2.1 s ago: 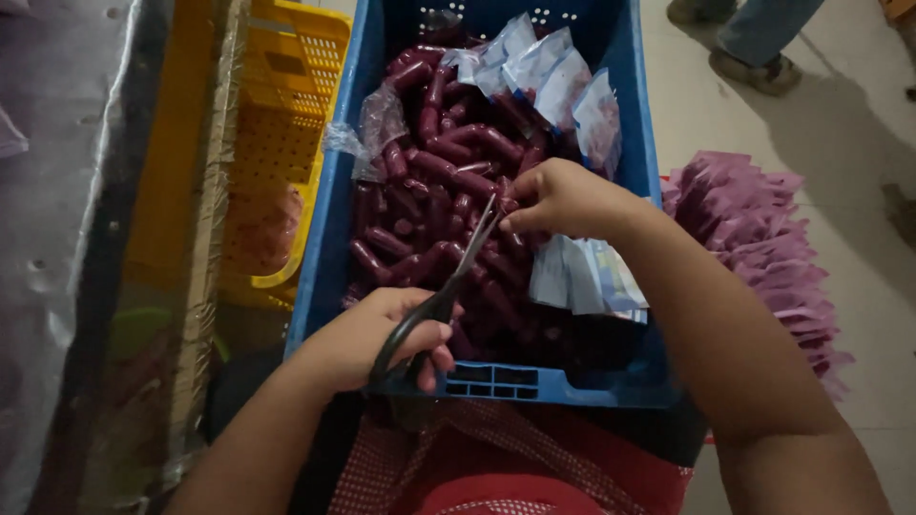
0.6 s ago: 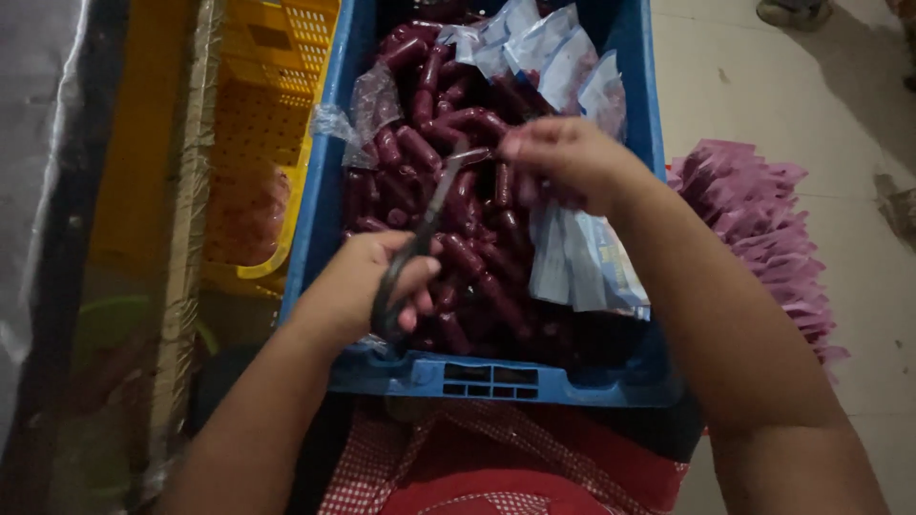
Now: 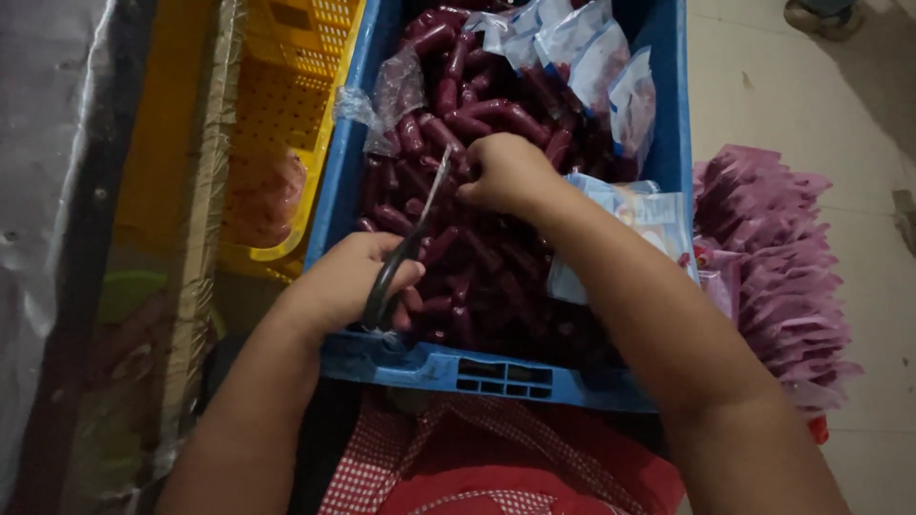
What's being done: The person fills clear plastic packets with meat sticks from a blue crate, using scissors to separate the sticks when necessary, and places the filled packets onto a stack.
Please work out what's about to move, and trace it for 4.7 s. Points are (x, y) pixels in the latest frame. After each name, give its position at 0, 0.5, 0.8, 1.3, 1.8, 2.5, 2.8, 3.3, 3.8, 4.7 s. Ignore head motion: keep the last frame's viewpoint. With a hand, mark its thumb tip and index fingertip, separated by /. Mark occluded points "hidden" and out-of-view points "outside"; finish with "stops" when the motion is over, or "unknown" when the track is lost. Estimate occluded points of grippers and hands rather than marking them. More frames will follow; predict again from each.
black-handled scissors: (411, 240) (425, 217) (430, 208) (416, 189) (371, 147) (390, 170) (393, 180) (425, 176) (430, 174) (455, 238)
linked dark red meat sticks: (447, 140) (452, 138) (453, 138) (476, 152) hidden hidden hidden (441, 112) (437, 110) (464, 149)
left hand: (422, 272)/(426, 274) (436, 243)/(438, 247) (433, 238)/(440, 241) (429, 219)/(432, 219) (391, 172)/(400, 163) (407, 190)/(418, 188) (408, 201)/(407, 218) (442, 186)/(452, 197) (435, 189)/(456, 194) (465, 270)/(474, 269)
right hand: (456, 192)/(466, 170) (481, 184)/(477, 163) (480, 183)/(478, 165) (494, 183)/(497, 166) (414, 130)/(435, 122) (420, 106)/(434, 105) (436, 103)/(458, 105) (461, 107)/(464, 110) (461, 110)/(460, 111) (499, 180)/(488, 179)

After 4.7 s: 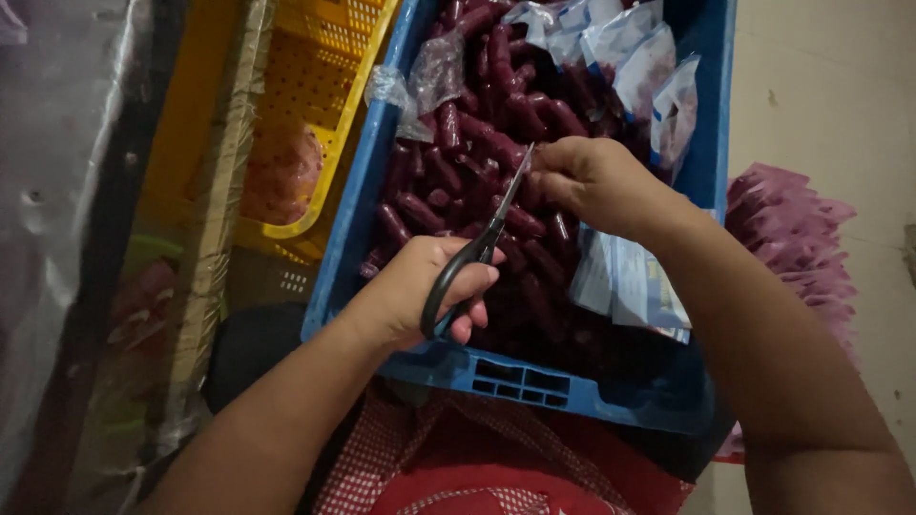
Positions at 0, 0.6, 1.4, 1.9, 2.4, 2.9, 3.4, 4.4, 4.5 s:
black-handled scissors: (485, 240) (487, 247) (424, 211) (448, 203) (448, 205) (458, 196) (456, 201) (449, 188) (448, 185)
linked dark red meat sticks: (501, 147) (519, 159) (470, 123) (471, 125) (474, 130) (476, 131) (478, 147) (545, 126) (545, 126)
left hand: (493, 274)/(501, 274) (494, 279)/(500, 273) (439, 238)/(447, 251) (464, 229)/(463, 236) (463, 231)/(460, 238) (469, 218)/(472, 227) (467, 231)/(465, 226) (430, 233)/(426, 209) (435, 226)/(431, 227)
right hand: (535, 183)/(522, 180) (545, 195)/(542, 189) (474, 140)/(492, 130) (492, 155)/(504, 157) (488, 171)/(504, 160) (491, 171)/(502, 165) (499, 178)/(502, 170) (600, 177)/(605, 137) (595, 179)/(604, 140)

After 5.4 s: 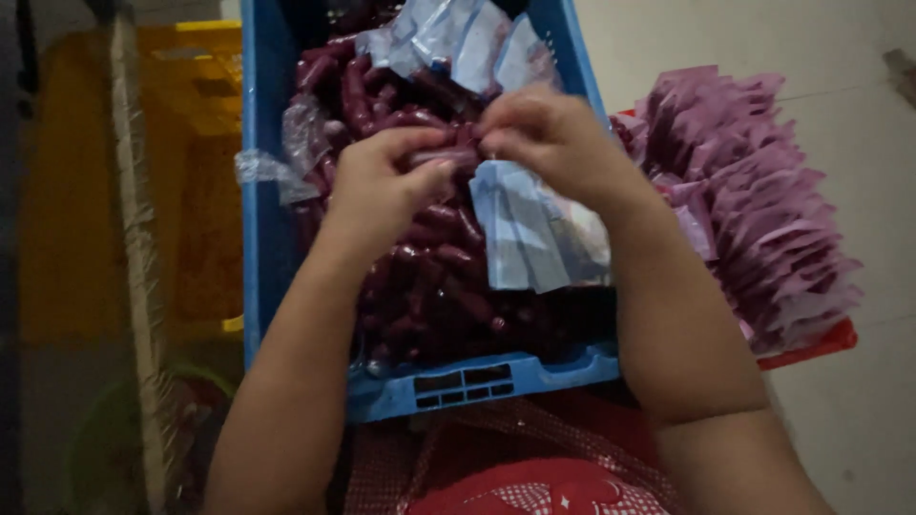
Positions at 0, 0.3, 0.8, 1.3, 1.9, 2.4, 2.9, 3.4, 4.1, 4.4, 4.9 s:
clear packet with blue label: (570, 229) (570, 229) (591, 212) (524, 161) (415, 152) (392, 138) (635, 7) (495, 137) (504, 144) (505, 136) (447, 151)
dark red meat stick: (444, 157) (391, 169) (395, 168) (382, 156) hidden hidden (392, 155) (403, 148) (428, 166) stops
left hand: (464, 170)/(452, 136) (397, 170)/(391, 150) (392, 163)/(388, 146) (373, 160)/(386, 141) (393, 163)/(391, 186) (371, 145)/(378, 164) (397, 168)/(384, 139) (401, 164)/(384, 136) (432, 184)/(418, 155) (438, 188)/(426, 159) (436, 183)/(431, 170)
right hand: (481, 147)/(480, 135) (604, 153)/(603, 126) (615, 199)/(626, 178) (549, 118)/(551, 113) (480, 93)/(461, 38) (419, 177)/(417, 175) (649, 24)/outside (501, 101)/(464, 98) (501, 110)/(479, 102) (481, 106)/(486, 100) (436, 118)/(440, 128)

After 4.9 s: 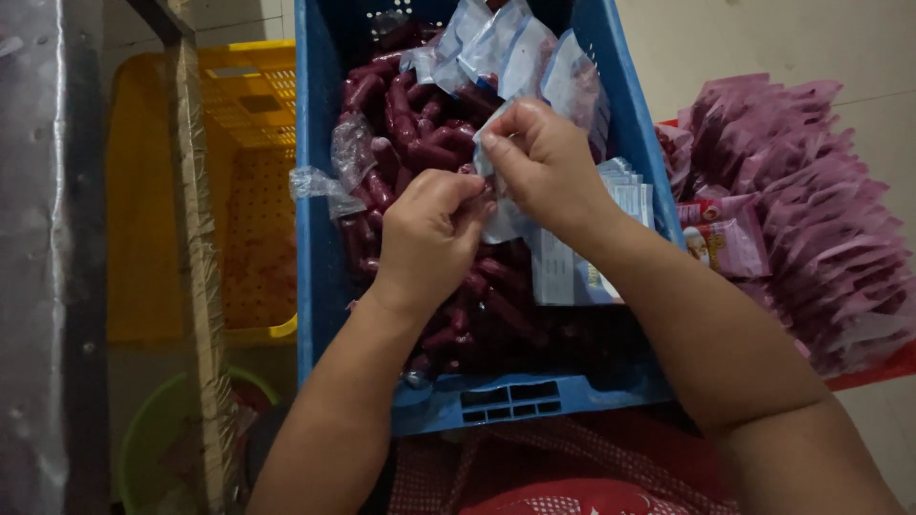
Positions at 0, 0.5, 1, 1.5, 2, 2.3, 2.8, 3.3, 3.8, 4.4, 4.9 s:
clear packet with blue label: (508, 175) (498, 176) (499, 135) (541, 72) (515, 91) (479, 127) (478, 139) (536, 92) (522, 92) (491, 148) (543, 93)
dark red meat stick: (479, 186) (502, 162) (525, 137) (547, 113) (520, 136) (499, 169) (521, 150) (543, 131) (531, 147) (537, 137) (542, 129)
dark red meat stick: hidden hidden hidden (469, 218) (390, 133) (436, 156) hidden hidden hidden hidden hidden
dark red meat stick: hidden hidden hidden hidden hidden hidden hidden hidden (406, 122) (498, 123) (566, 59)
left hand: (486, 201)/(482, 188) (462, 194)/(452, 199) (473, 149)/(452, 164) (481, 237)/(475, 208) (403, 158)/(388, 133) (429, 183)/(434, 147) (441, 158)/(423, 178) (466, 198)/(493, 176) (403, 149)/(403, 118) (450, 172)/(441, 183) (485, 219)/(470, 176)
right hand: (487, 137)/(490, 147) (489, 146)/(493, 76) (507, 138)/(499, 129) (579, 70)/(535, 61) (570, 60)/(513, 66) (527, 97)/(491, 112) (497, 126)/(487, 137) (614, 30)/(547, 48) (595, 47)/(523, 54) (492, 137)/(473, 140) (614, 37)/(549, 54)

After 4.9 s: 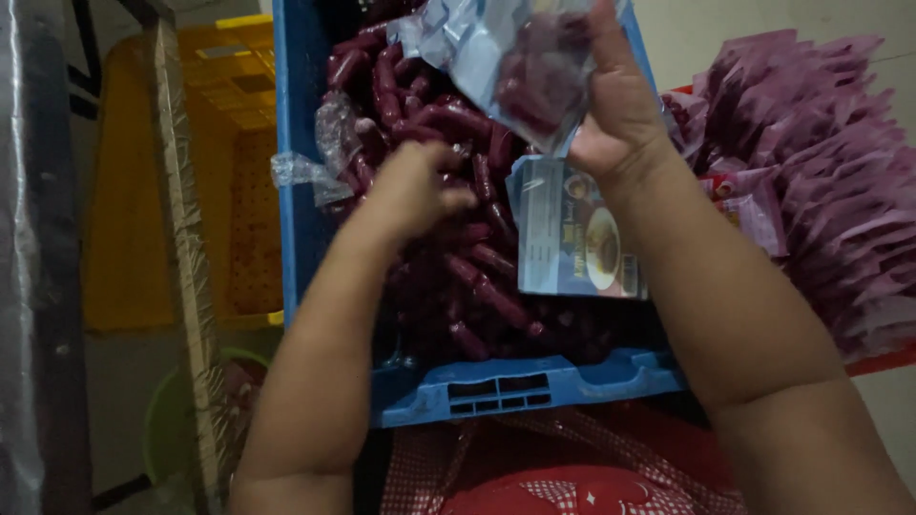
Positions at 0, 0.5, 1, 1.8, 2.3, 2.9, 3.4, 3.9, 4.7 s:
clear packet with blue label: (527, 69) (501, 79) (459, 140) (468, 126) (535, 66) (470, 99) (446, 146) (481, 99) (456, 115)
dark red meat stick: (527, 109) (499, 139) hidden hidden hidden hidden hidden hidden hidden
dark red meat stick: (551, 29) (515, 62) hidden hidden hidden hidden hidden hidden hidden
dark red meat stick: hidden (386, 108) (446, 114) hidden hidden hidden hidden hidden hidden
dark red meat stick: hidden hidden hidden hidden hidden (380, 98) (424, 126) hidden hidden
left hand: (475, 204)/(459, 159) (382, 124)/(379, 103) (444, 142)/(432, 152) (415, 157)/(383, 155) (474, 235)/(469, 230) (369, 101)/(358, 83) (420, 120)/(399, 135) (380, 90)/(392, 99) (443, 155)/(433, 168)
right hand: (601, 2)/(533, 23) (584, 14)/(486, 33) (455, 116)/(444, 125) (477, 93)/(459, 101) outside/(544, 6) (528, 40)/(473, 59) (455, 108)/(431, 122) (519, 60)/(490, 71) (491, 72)/(461, 98)

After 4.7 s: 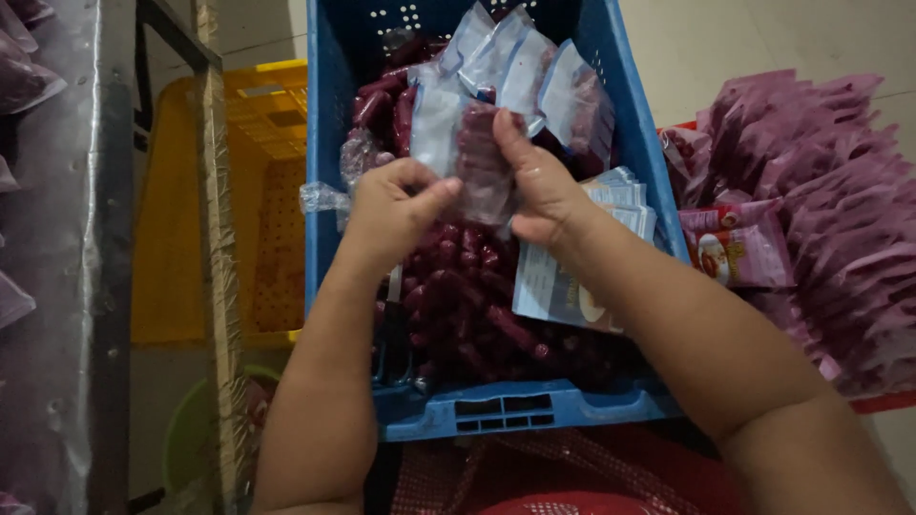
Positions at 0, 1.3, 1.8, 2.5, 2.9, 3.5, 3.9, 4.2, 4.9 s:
clear packet with blue label: (465, 154) (468, 37) (471, 46) (478, 38) (472, 0) (411, 17) stops
filled clear and blue packet: (467, 40) (467, 40) (467, 40) (467, 40) (467, 40) (467, 40) (479, 43) outside (473, 51)
left hand: (455, 188)/(445, 199) (479, 17)/(470, 21) (488, 31)/(471, 49) (492, 34)/(480, 22) outside outside (490, 41)/(462, 45) outside (477, 63)/(429, 92)
right hand: (498, 116)/(472, 137) (633, 55)/(641, 40) (623, 59)/(628, 45) (602, 71)/(600, 59) (515, 150)/(568, 60) (569, 97)/(577, 72) (591, 79)/(591, 63) (568, 90)/(589, 63) (558, 103)/(577, 72)

